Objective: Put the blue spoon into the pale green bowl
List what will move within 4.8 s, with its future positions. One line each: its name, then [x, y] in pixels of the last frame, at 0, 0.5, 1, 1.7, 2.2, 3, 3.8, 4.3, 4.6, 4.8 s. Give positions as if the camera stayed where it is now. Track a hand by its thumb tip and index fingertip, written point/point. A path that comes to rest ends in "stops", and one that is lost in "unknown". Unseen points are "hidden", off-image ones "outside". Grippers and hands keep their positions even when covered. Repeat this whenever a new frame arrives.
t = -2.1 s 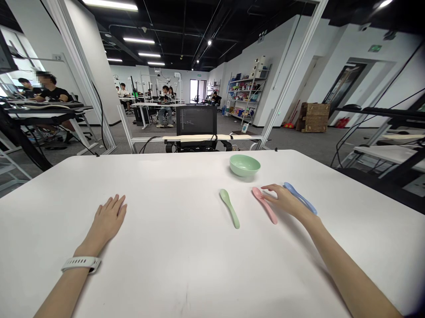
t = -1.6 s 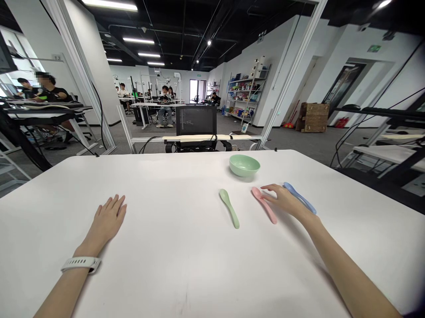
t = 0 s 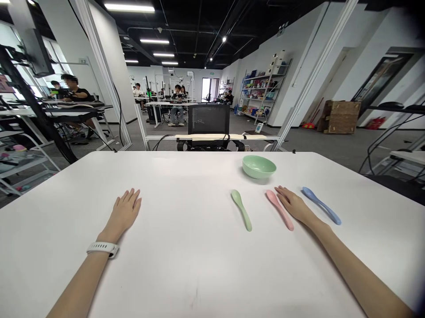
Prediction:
blue spoon: [321, 205] [321, 205] [313, 198] [309, 177] [264, 168] [267, 170] [267, 170] [263, 171] [261, 168] [267, 155]
right hand: [278, 194]/[272, 190] [278, 194]/[271, 190] [312, 193]/[323, 194] [305, 179]/[306, 181] [267, 168]/[265, 170] [291, 192]/[283, 189] [291, 184]/[286, 179] [261, 167]/[265, 171] [261, 166]/[262, 167] [267, 159]/[265, 159]

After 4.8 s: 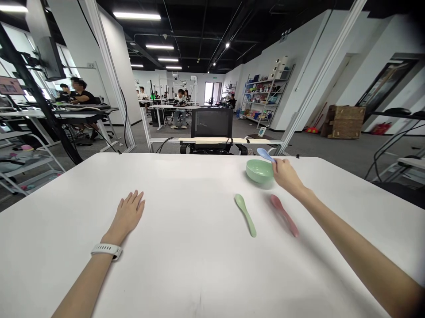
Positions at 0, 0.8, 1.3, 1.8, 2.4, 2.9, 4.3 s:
blue spoon: [271, 160] [236, 207] [279, 187] [308, 203] [311, 203] [311, 203] [315, 200]
pale green spoon: [246, 215] [247, 218] [287, 195] [311, 200] [314, 200] [314, 200] [331, 211]
right hand: [271, 164]/[269, 164] [244, 211]/[246, 212] [277, 186]/[286, 195] [314, 203]/[320, 207] [315, 205]/[320, 207] [316, 204]/[319, 206] [317, 198]/[322, 203]

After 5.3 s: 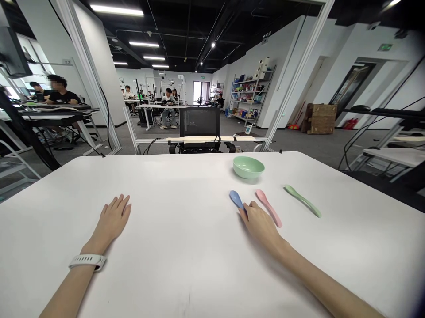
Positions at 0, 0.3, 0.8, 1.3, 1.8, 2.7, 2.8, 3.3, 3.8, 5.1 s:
blue spoon: [241, 206] [235, 206] [233, 207] stops
right hand: [243, 209]/[243, 217] [235, 208]/[240, 219] [231, 207]/[237, 219] [231, 206]/[237, 219] [228, 205]/[238, 220] [272, 186]/[270, 186] [287, 188]/[288, 188] [304, 202]/[306, 204] stops

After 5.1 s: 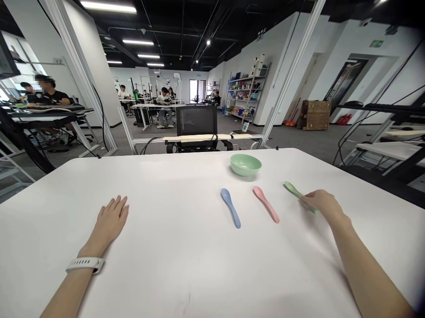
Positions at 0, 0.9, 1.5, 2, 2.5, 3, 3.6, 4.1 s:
blue spoon: [231, 208] [231, 208] [231, 208] [231, 208] [231, 208] [238, 193] [252, 164] [253, 168]
right hand: [302, 198]/[303, 200] [289, 183]/[284, 178] [271, 190]/[264, 187] [271, 190]/[263, 187] [252, 185]/[248, 181] [235, 193]/[230, 186] [254, 164]/[254, 161] [261, 159]/[259, 156]

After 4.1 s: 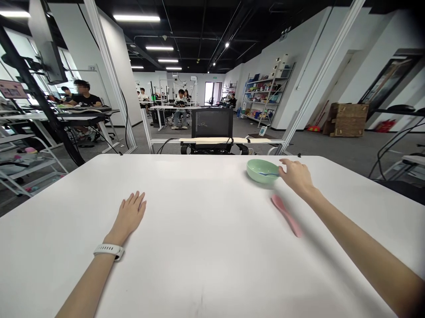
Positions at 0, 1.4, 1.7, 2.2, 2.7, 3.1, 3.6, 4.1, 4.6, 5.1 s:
blue spoon: [271, 174] [271, 174] [270, 174] [266, 165] [244, 210] stops
pink spoon: [286, 215] [286, 215] [286, 215] [286, 215] [286, 215] [286, 215] [286, 215] [286, 215] [280, 206] [331, 200]
right hand: [281, 166]/[279, 162] [290, 177]/[281, 172] [270, 169]/[269, 170] [264, 167]/[263, 163] [245, 212]/[242, 200] [242, 212]/[241, 198] [243, 213]/[241, 200] [241, 212]/[241, 201] [277, 207]/[284, 209] [322, 202]/[329, 206]

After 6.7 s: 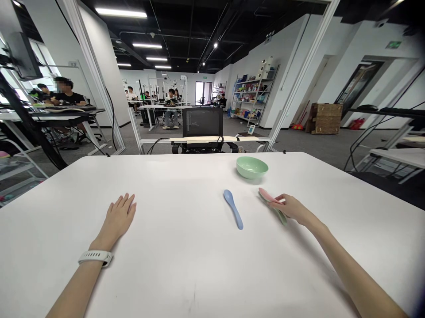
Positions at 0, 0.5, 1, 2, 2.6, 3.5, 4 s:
pink spoon: [272, 200] hidden hidden hidden [312, 203] stops

